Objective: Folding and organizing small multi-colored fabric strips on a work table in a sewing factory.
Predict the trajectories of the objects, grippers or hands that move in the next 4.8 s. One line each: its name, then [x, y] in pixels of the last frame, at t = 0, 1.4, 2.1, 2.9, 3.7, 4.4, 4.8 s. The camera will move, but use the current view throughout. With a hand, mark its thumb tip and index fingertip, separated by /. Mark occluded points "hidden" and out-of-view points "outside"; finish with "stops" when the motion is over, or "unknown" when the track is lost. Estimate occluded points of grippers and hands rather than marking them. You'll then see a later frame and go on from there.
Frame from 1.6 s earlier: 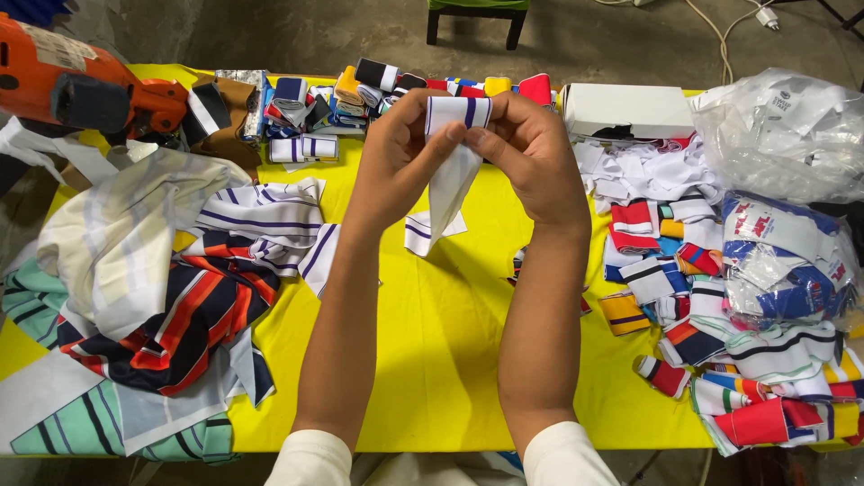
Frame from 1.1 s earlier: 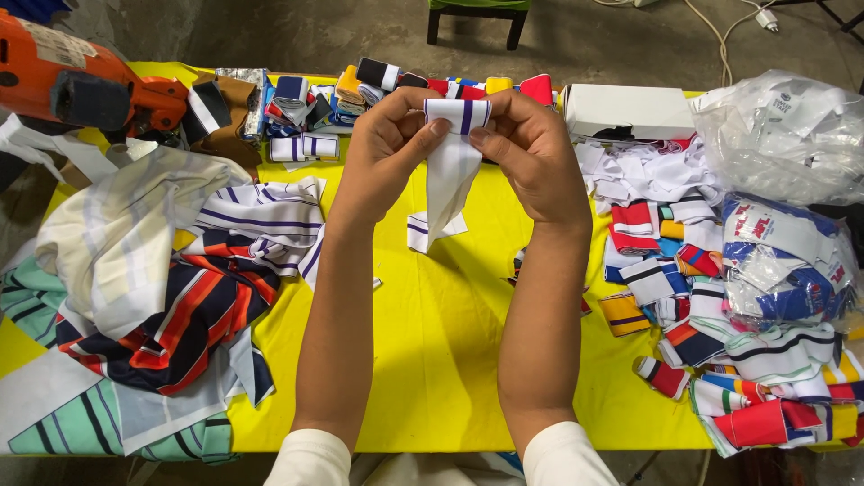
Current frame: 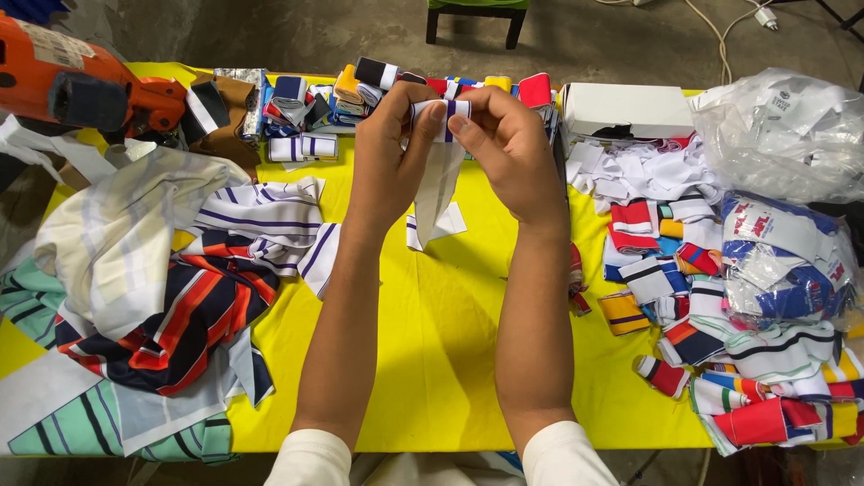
white fabric strip with purple stripes: [440, 159] [432, 157] [432, 159] [470, 125] [443, 172] [427, 143] [290, 140]
left hand: [442, 108]/[440, 112] [435, 106]/[432, 99] [431, 105]/[432, 100] [345, 130]/[353, 50] [436, 132]/[428, 140] [409, 99]/[413, 98] [161, 100]/[172, 88]
right hand: [452, 118]/[448, 110] [441, 117]/[437, 99] [443, 111]/[436, 116] [605, 88]/[604, 84] [446, 126]/[442, 121] [405, 154]/[399, 160] [386, 207]/[397, 226]

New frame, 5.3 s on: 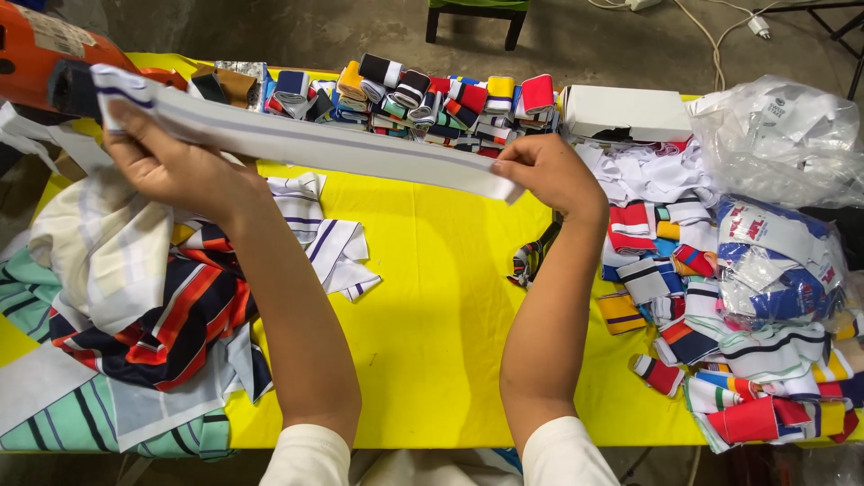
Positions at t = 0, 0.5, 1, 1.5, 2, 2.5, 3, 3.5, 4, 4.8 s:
white fabric strip with purple stripes: [300, 142] [432, 156] [441, 156] [446, 146] [441, 154] [443, 155] [444, 155] [437, 149] [433, 149] [314, 140]
left hand: [123, 117]/[116, 102] [435, 107]/[433, 105] [439, 101]/[437, 105] [440, 124]/[444, 112] [410, 119]/[431, 117] [438, 107]/[446, 118] [441, 104]/[445, 96] [431, 101]/[426, 90] [426, 97]/[426, 88] [218, 84]/[236, 87]
right hand: [493, 169]/[489, 171] [485, 122]/[468, 106] [450, 117]/[445, 119] [459, 119]/[454, 104] [480, 133]/[459, 115] [454, 115]/[458, 105] [464, 102]/[449, 56] [448, 101]/[443, 100] [447, 103]/[441, 68] [363, 210]/[371, 214]

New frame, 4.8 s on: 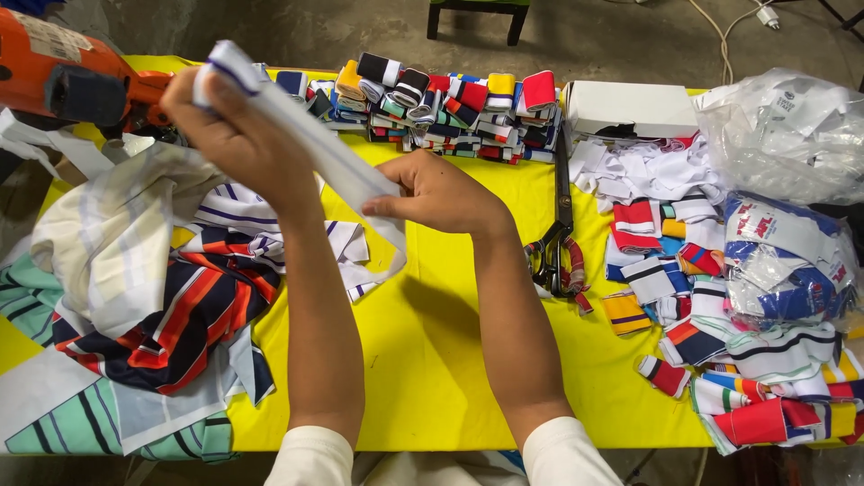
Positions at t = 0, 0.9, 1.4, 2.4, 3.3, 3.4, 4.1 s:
white fabric strip with purple stripes: [311, 139] [327, 138] [444, 152] [448, 138] [444, 147] stops
left hand: [211, 84]/[230, 86] [252, 65]/[262, 61] [448, 109]/[450, 93] [450, 115]/[446, 89] [436, 113]/[442, 111] [439, 107]/[434, 117] [429, 93]/[430, 98]
right hand: [362, 210]/[370, 213] [499, 155]/[504, 139] [457, 119]/[451, 101] [459, 122]/[454, 98] [462, 112]/[456, 98] [463, 108]/[463, 92] [440, 109]/[438, 108]

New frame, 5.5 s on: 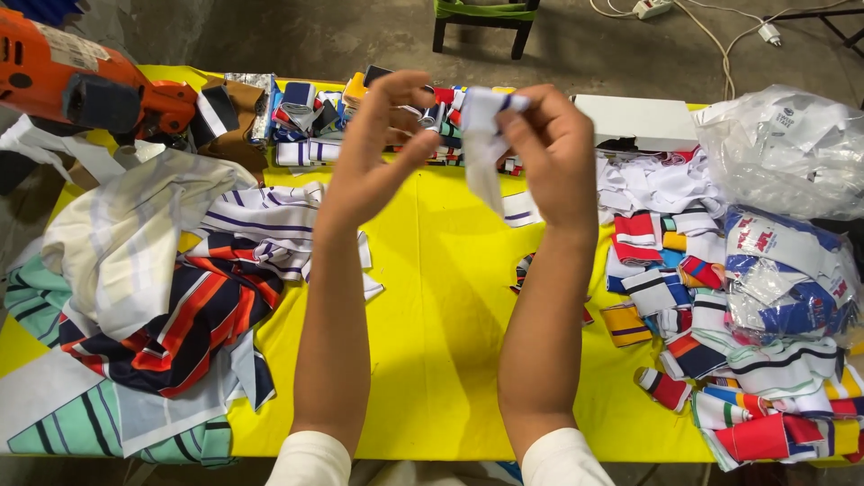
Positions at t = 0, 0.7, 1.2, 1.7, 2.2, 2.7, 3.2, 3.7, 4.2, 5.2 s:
white fabric strip with purple stripes: [483, 146] [443, 172] [322, 137] [299, 164] [407, 122] [446, 160] [458, 160] [464, 162] [457, 158] [448, 164]
left hand: [440, 135]/[432, 85] [443, 117]/[437, 124] [264, 88]/[282, 99] [145, 140]/[133, 125] [395, 97]/[394, 104] [445, 111]/[438, 105] [460, 127]/[452, 135] [446, 132]/[448, 120] [451, 118]/[457, 122] [441, 113]/[449, 113]
right hand: [500, 113]/[499, 113] [451, 134]/[451, 117] [359, 209]/[362, 215] [440, 201]/[450, 217] [528, 105]/[514, 84] [455, 117]/[431, 103] [482, 123]/[473, 117] [506, 139]/[488, 117] [479, 117]/[483, 91] [468, 115]/[469, 67]

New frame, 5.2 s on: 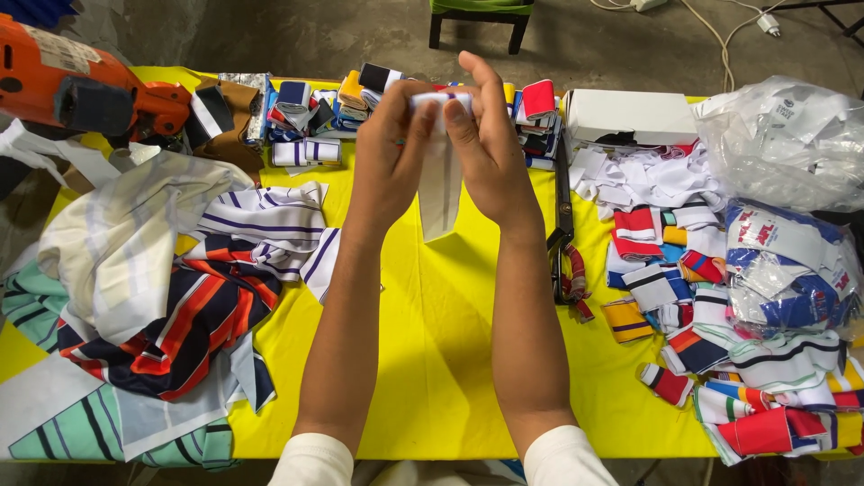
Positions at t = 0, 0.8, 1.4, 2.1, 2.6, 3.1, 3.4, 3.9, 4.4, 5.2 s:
white fabric strip with purple stripes: [439, 157] [272, 160] [429, 118] [454, 152] [448, 157] [446, 163] [444, 166] [447, 163] stops
left hand: [429, 105]/[438, 105] [151, 140]/[135, 121] [416, 98]/[417, 88] [460, 135]/[460, 113] [454, 124]/[451, 114] [452, 120]/[446, 116] [454, 115]/[450, 112] [459, 122]/[450, 116] [458, 130]/[453, 111] [431, 113]/[452, 106]
right hand: [456, 106]/[458, 58] [396, 208]/[402, 215] [494, 111]/[471, 89] [475, 129]/[468, 115] [465, 135]/[457, 124] [457, 131]/[454, 122] [451, 136]/[443, 127] [455, 131]/[449, 125] [459, 131]/[456, 117] [468, 127]/[466, 123]

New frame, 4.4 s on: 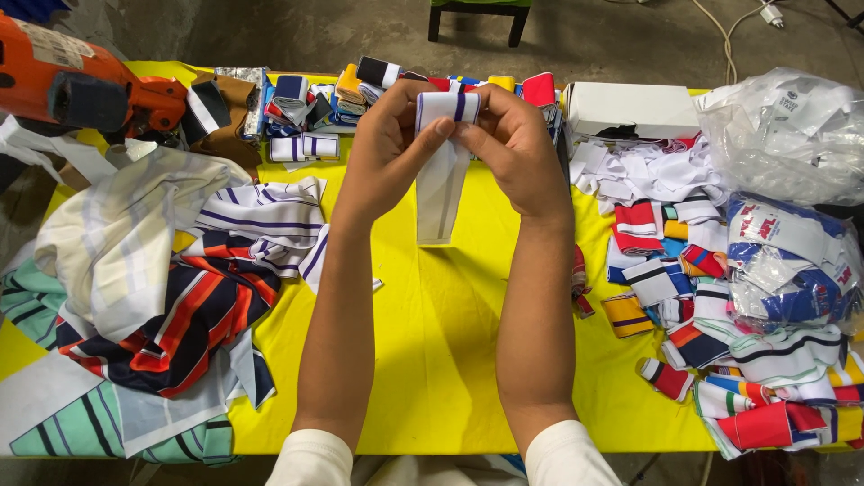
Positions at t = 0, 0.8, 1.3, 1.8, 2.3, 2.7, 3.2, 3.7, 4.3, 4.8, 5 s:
left hand: [451, 124]/[446, 104] [424, 106]/[445, 100] [448, 105]/[452, 99] [431, 101]/[429, 92] [438, 118]/[440, 101] [437, 121]/[433, 103] [421, 105]/[440, 98] [439, 115]/[435, 104] [433, 104]/[434, 110] [432, 99]/[429, 103] [422, 95]/[419, 104]
right hand: [452, 125]/[449, 110] [461, 121]/[459, 116] [453, 97]/[446, 53] [443, 102]/[426, 87] [445, 115]/[443, 97] [451, 121]/[449, 102] [466, 109]/[461, 109] [446, 124]/[443, 104] [439, 121]/[433, 111] [434, 108]/[428, 110] [458, 88]/[458, 59]

